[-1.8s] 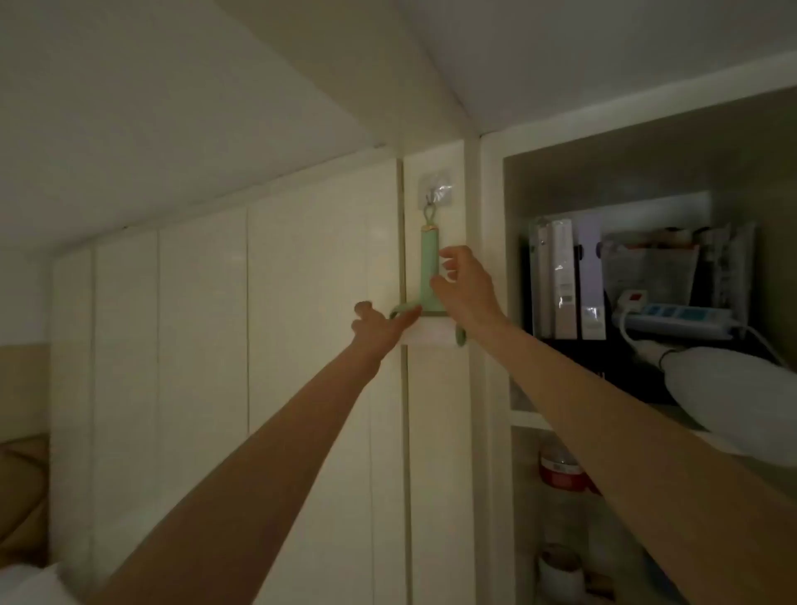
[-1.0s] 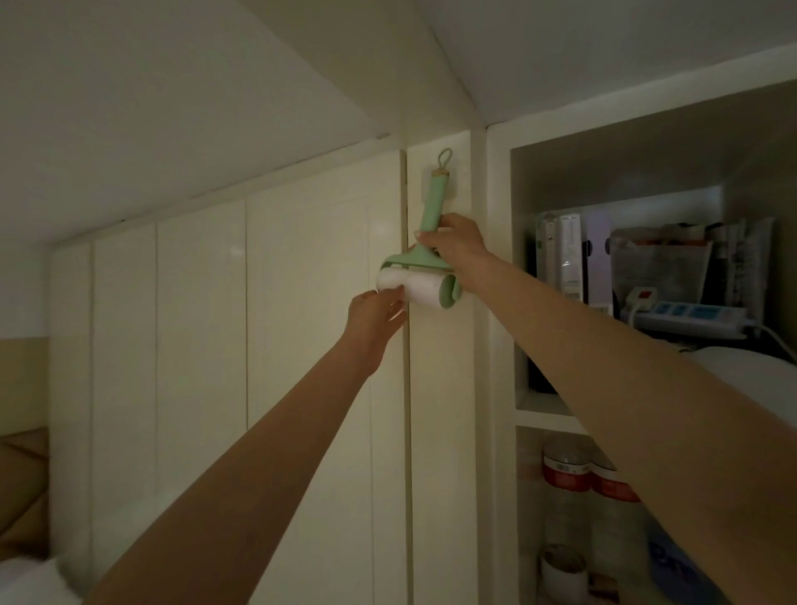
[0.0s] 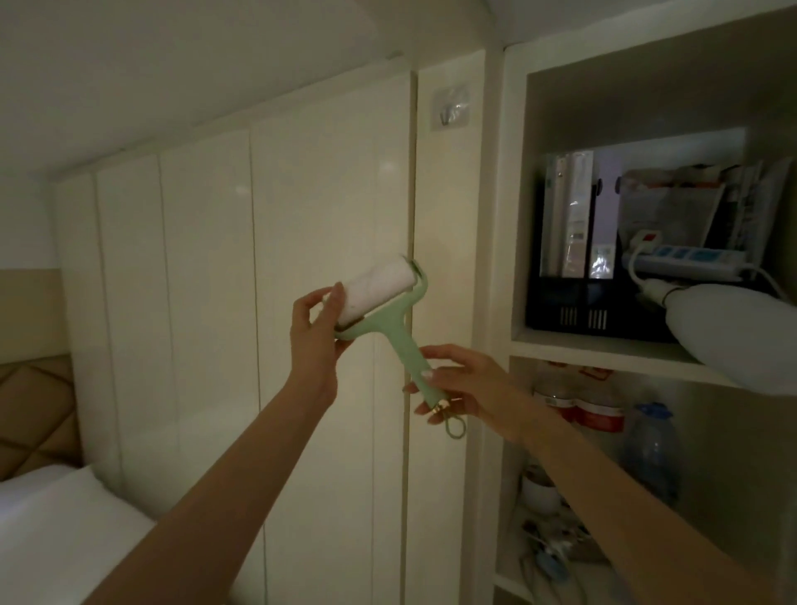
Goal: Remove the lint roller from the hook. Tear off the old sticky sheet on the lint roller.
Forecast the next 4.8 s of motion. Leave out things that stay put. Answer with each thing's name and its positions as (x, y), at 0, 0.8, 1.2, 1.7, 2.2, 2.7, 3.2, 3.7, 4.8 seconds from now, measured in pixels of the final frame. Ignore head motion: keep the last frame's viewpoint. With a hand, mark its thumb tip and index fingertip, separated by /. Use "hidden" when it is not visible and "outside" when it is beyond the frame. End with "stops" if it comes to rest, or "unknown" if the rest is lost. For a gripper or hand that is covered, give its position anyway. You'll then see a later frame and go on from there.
green lint roller: (391, 323) (442, 468) (428, 487) (426, 485) (421, 504) (407, 513) (403, 514) (404, 517) (398, 525)
left hand: (337, 289)/(334, 292) (421, 452)/(402, 381) (412, 467)/(392, 406) (404, 463)/(387, 417) (398, 498)/(377, 426) (384, 512)/(363, 433) (392, 500)/(361, 436) (390, 504)/(363, 441) (373, 517)/(354, 444)
right hand: (423, 379)/(412, 356) (479, 408)/(462, 387) (475, 433)/(466, 399) (466, 451)/(460, 393) (486, 457)/(461, 409) (481, 462)/(450, 421) (476, 463)/(447, 432) (474, 463)/(445, 433) (466, 491)/(439, 429)

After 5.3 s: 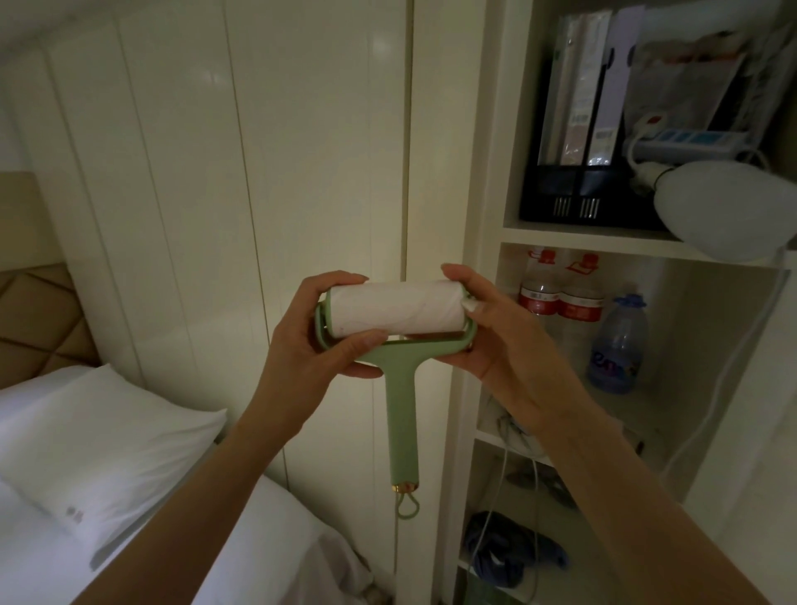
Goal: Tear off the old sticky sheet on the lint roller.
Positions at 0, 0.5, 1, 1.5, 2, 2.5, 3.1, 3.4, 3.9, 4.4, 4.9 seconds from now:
left hand: (380, 341)/(363, 285) (374, 335)/(358, 280) (378, 337)/(359, 283) (385, 344)/(361, 287) (383, 336)/(358, 281) (370, 334)/(355, 282) (372, 336)/(355, 283) (373, 331)/(351, 275) (376, 335)/(349, 273) (374, 334)/(350, 275) (370, 337)/(345, 281)
right hand: (459, 305)/(438, 277) (453, 315)/(432, 271) (459, 305)/(437, 279) (455, 311)/(438, 282) (442, 311)/(442, 269) (447, 320)/(464, 287) (452, 319)/(468, 295) (447, 299)/(456, 256) (455, 293)/(441, 269) (457, 306)/(442, 263) (453, 316)/(435, 268)

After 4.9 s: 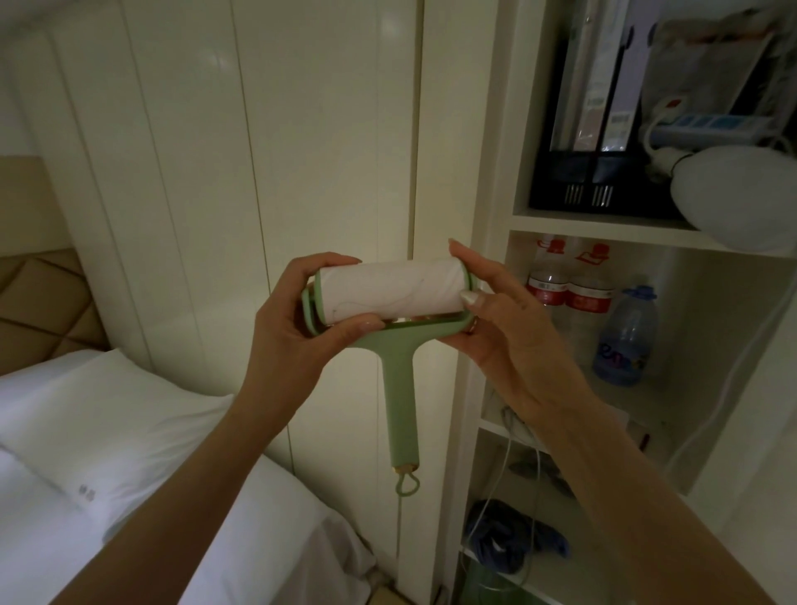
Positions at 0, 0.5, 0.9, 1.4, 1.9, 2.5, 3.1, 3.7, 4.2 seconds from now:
right hand: (462, 301)/(444, 252) (457, 288)/(451, 254) (461, 286)/(449, 254) (474, 277)/(453, 245) (458, 288)/(445, 257) (453, 277)/(436, 250) (466, 283)/(446, 279) (458, 288)/(438, 262) (454, 293)/(437, 252)

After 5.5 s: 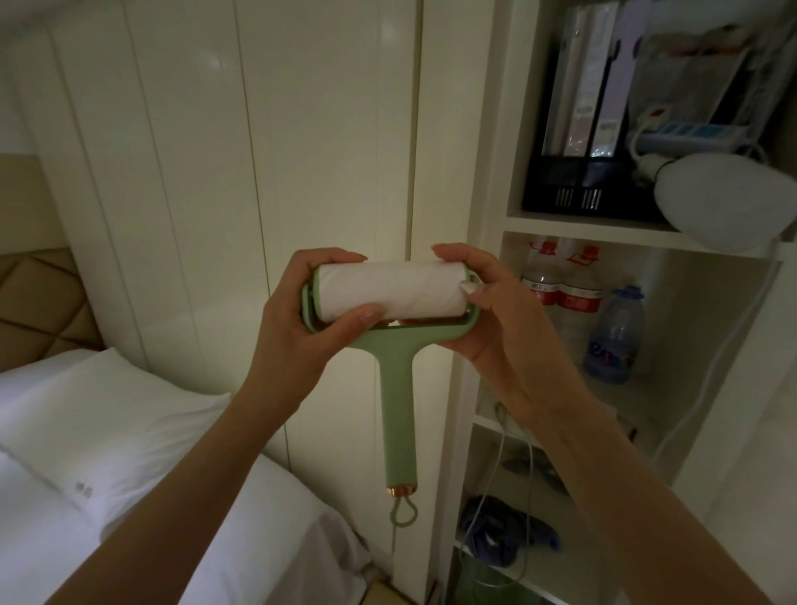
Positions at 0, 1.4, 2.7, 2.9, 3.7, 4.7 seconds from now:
green lint roller: (395, 341) (392, 329) (402, 339) (413, 349) (393, 346) (398, 345)
white sticky sheet: hidden hidden hidden (474, 288) (468, 284) (458, 315)
left hand: (379, 308)/(358, 260) (363, 285)/(354, 275) (409, 317)/(383, 265) (410, 334)/(382, 278) (371, 301)/(382, 312) (397, 335)/(403, 327)
right hand: (458, 292)/(434, 260) (441, 283)/(453, 260) (466, 283)/(468, 279) (475, 273)/(478, 272) (495, 258)/(490, 265) (467, 317)/(471, 309)

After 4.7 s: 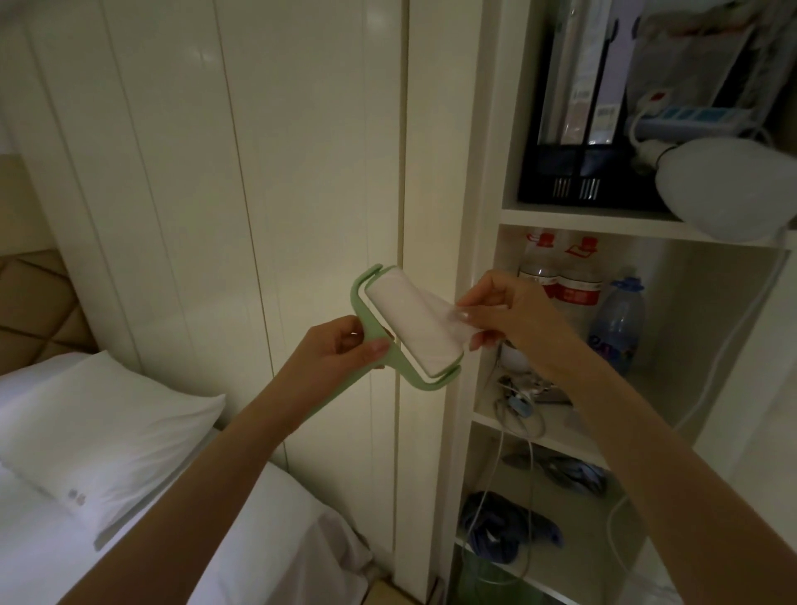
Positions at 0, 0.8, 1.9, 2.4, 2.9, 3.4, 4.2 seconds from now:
green lint roller: (389, 348) (397, 360) (379, 359) (377, 356) (382, 366) (392, 376) (395, 363)
white sticky sheet: (451, 316) (456, 316) (437, 314) (442, 302) (449, 301) (460, 303) (504, 325)
left hand: (387, 338)/(393, 329) (394, 353)/(402, 346) (373, 353)/(386, 341) (375, 350)/(385, 337) (378, 359)/(388, 347) (389, 372)/(399, 360) (393, 360)/(403, 350)
right hand: (461, 316)/(465, 309) (445, 302)/(456, 311) (439, 331)/(418, 283) (460, 307)/(466, 311) (461, 305)/(457, 296) (472, 299)/(446, 291) (491, 314)/(454, 284)

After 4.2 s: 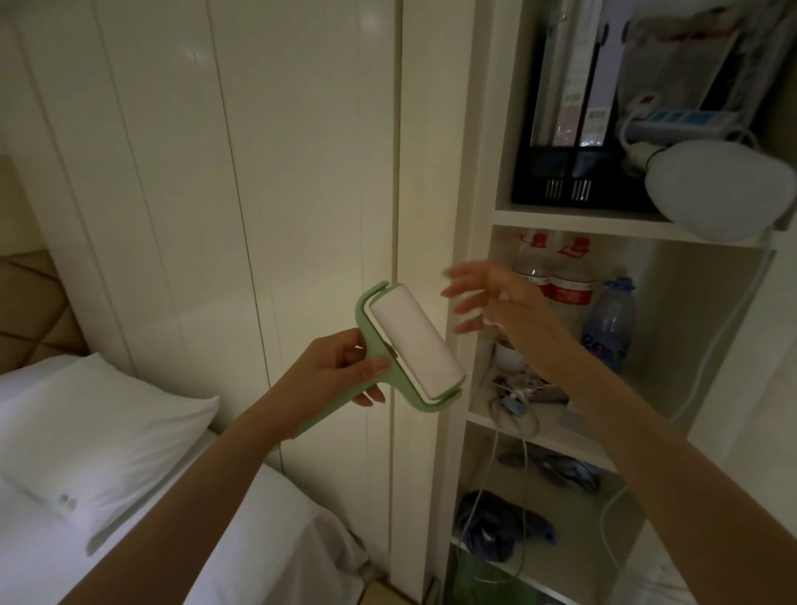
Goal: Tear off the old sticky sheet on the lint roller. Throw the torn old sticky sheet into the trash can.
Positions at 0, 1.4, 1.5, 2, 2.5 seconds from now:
green lint roller: (390, 363) (481, 425) (486, 432) (495, 470) (462, 525)
white sticky sheet: (497, 324) (580, 410) (580, 422) hidden hidden
left hand: (388, 360)/(397, 350) (482, 420)/(488, 413) (489, 428)/(492, 419) (496, 465)/(499, 460) (467, 522)/(467, 528)
right hand: (484, 314)/(448, 284) (568, 392)/(548, 399) (569, 408)/(546, 400) (578, 464)/(557, 462) (540, 572)/(525, 551)

